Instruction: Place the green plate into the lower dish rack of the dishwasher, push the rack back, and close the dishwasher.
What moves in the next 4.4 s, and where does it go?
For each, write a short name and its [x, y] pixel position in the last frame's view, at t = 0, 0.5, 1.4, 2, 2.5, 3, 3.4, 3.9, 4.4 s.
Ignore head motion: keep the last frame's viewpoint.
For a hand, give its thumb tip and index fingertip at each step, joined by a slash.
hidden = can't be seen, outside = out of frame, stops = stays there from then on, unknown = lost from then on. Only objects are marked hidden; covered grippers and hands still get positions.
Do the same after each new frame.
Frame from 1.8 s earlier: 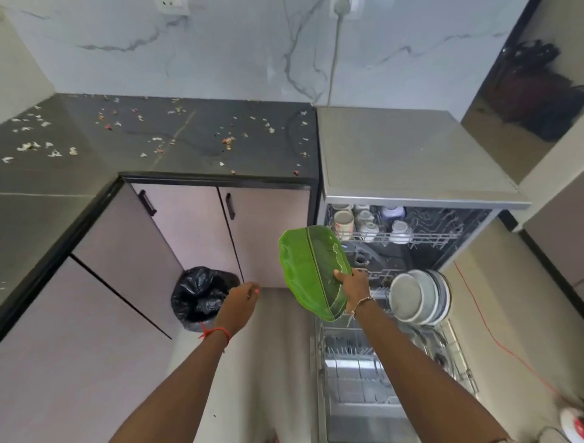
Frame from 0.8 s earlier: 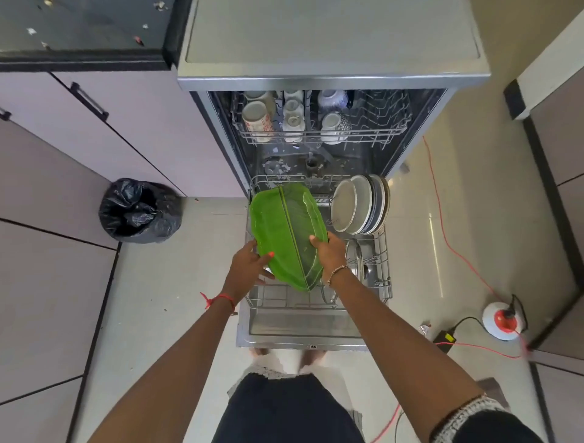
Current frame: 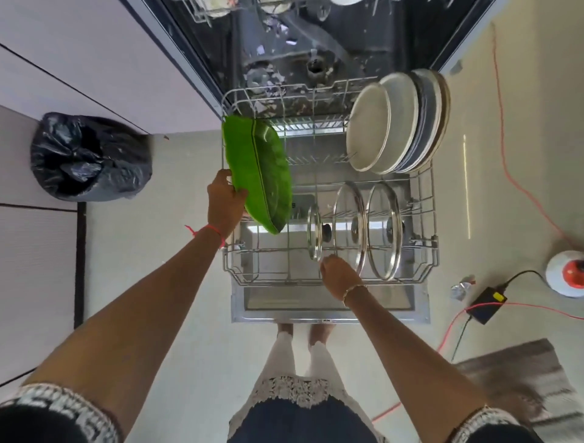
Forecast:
green leaf-shaped plate: [258, 172] [278, 138] [285, 126] [292, 127] [294, 127] [296, 131] stops
left hand: [240, 192]/[234, 179] [263, 150]/[256, 138] [278, 142]/[269, 125] [291, 137]/[283, 124] [295, 142]/[285, 124] [296, 144]/[288, 127] [300, 153]/[287, 138] [298, 164]/[289, 134] [296, 164]/[288, 136]

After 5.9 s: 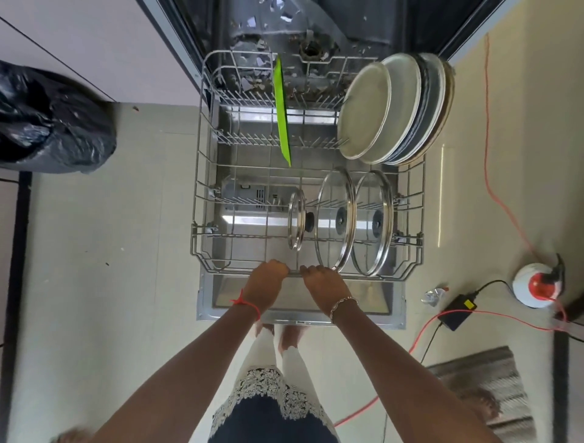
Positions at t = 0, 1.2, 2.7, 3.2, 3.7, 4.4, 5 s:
large wire dish rack: [310, 169] outside [316, 32] stops
steel dishwasher door: [307, 215] [307, 215] [307, 215] [307, 215] [306, 237] [307, 229] [333, 192]
left hand: [277, 272]/[285, 269] [290, 83]/[291, 85] [281, 215]/[278, 184] [283, 332]/[276, 317] [278, 326]/[279, 320] [275, 341]/[272, 344] unknown
right hand: [314, 274]/[303, 258] [325, 77]/[319, 79] [319, 209]/[309, 183] [315, 333]/[323, 319] [315, 326]/[319, 322] [324, 344]/[331, 344] [425, 272]/[407, 270]

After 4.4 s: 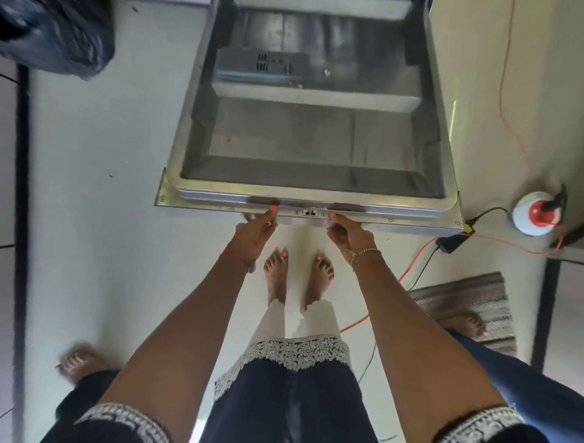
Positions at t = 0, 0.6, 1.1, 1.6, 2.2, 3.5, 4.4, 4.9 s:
steel dishwasher door: [315, 108] [346, 1] outside outside outside outside stops
right hand: [326, 216]/[333, 219] outside unknown

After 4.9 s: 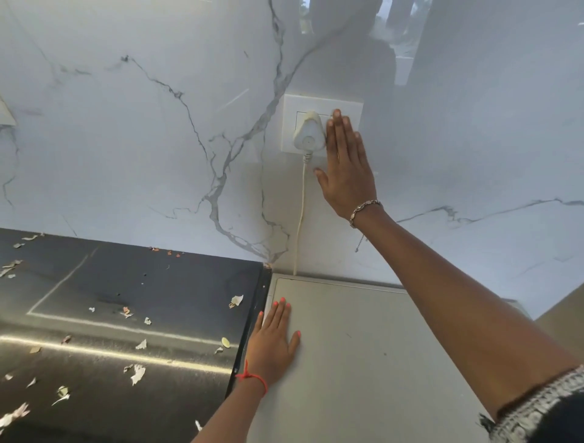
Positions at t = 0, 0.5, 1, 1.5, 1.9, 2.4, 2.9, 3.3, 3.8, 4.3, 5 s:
left hand: [296, 331]/[287, 297] [297, 332]/[287, 298] [295, 348]/[286, 318] outside/[280, 429] outside outside outside outside outside outside outside
right hand: [320, 166]/[333, 123] [308, 195]/[331, 147] [329, 300]/[335, 262] outside/[354, 411] outside outside outside outside outside outside outside

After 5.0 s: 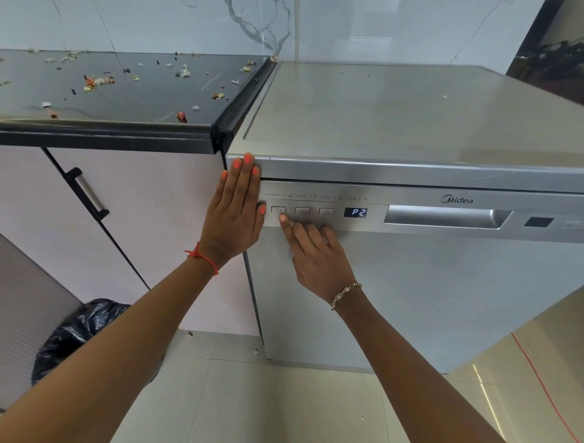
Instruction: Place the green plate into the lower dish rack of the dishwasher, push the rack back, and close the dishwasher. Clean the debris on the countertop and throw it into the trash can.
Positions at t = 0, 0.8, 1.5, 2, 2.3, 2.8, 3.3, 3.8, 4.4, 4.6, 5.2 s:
handful of peel scraps: [182, 117] [182, 117] [182, 117] [182, 117] [182, 117] [182, 117] [182, 117] [182, 117] [179, 121] [176, 115] [168, 96]
left hand: [265, 199]/[254, 164] [263, 212]/[252, 158] [175, 134]/[177, 101] [41, 135]/[50, 110] [51, 121]/[64, 107] [127, 97]/[132, 90] [127, 95]/[137, 92] [126, 91]/[136, 92] [124, 89]/[137, 93] [123, 87]/[136, 91] [136, 100]/[141, 92]
right hand: [301, 247]/[291, 211] [305, 273]/[290, 237] [275, 32]/[290, 61] [199, 35]/[228, 52] [177, 72]/[198, 74] [201, 91]/[208, 83] [216, 97]/[217, 103] [193, 106]/[194, 113] [181, 111]/[183, 123] [175, 113]/[175, 125] [170, 84]/[172, 89]

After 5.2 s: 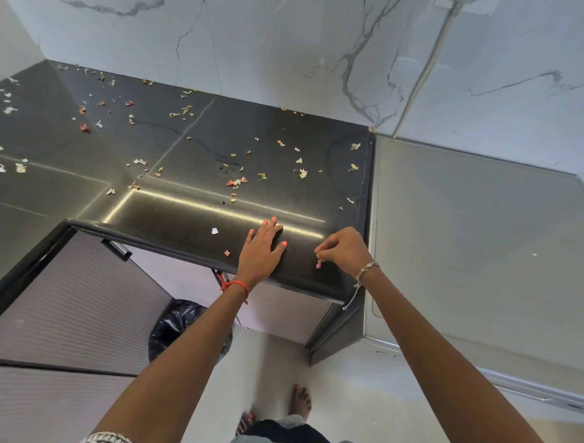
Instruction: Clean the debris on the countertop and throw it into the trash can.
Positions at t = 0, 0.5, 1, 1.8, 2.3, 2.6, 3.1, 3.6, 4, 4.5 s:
handful of peel scraps: [318, 263] hidden hidden [166, 237] [185, 232] [213, 228] [234, 233] [221, 231] [241, 218] [274, 187]
left hand: [282, 239]/[281, 221] [283, 242]/[281, 223] [208, 233]/[229, 220] [170, 214]/[179, 205] [189, 209]/[202, 203] [223, 209]/[230, 203] [249, 215]/[255, 209] [236, 214]/[243, 210] [253, 202]/[261, 200] [285, 174]/[295, 170]
right hand: [320, 251]/[318, 250] [317, 259]/[314, 256] [220, 250]/[212, 237] [215, 223]/[211, 221] [198, 209]/[199, 206] [224, 208]/[220, 204] [326, 271]/[330, 269] [281, 237]/[282, 233] [255, 194]/[253, 190] [345, 202]/[352, 194]

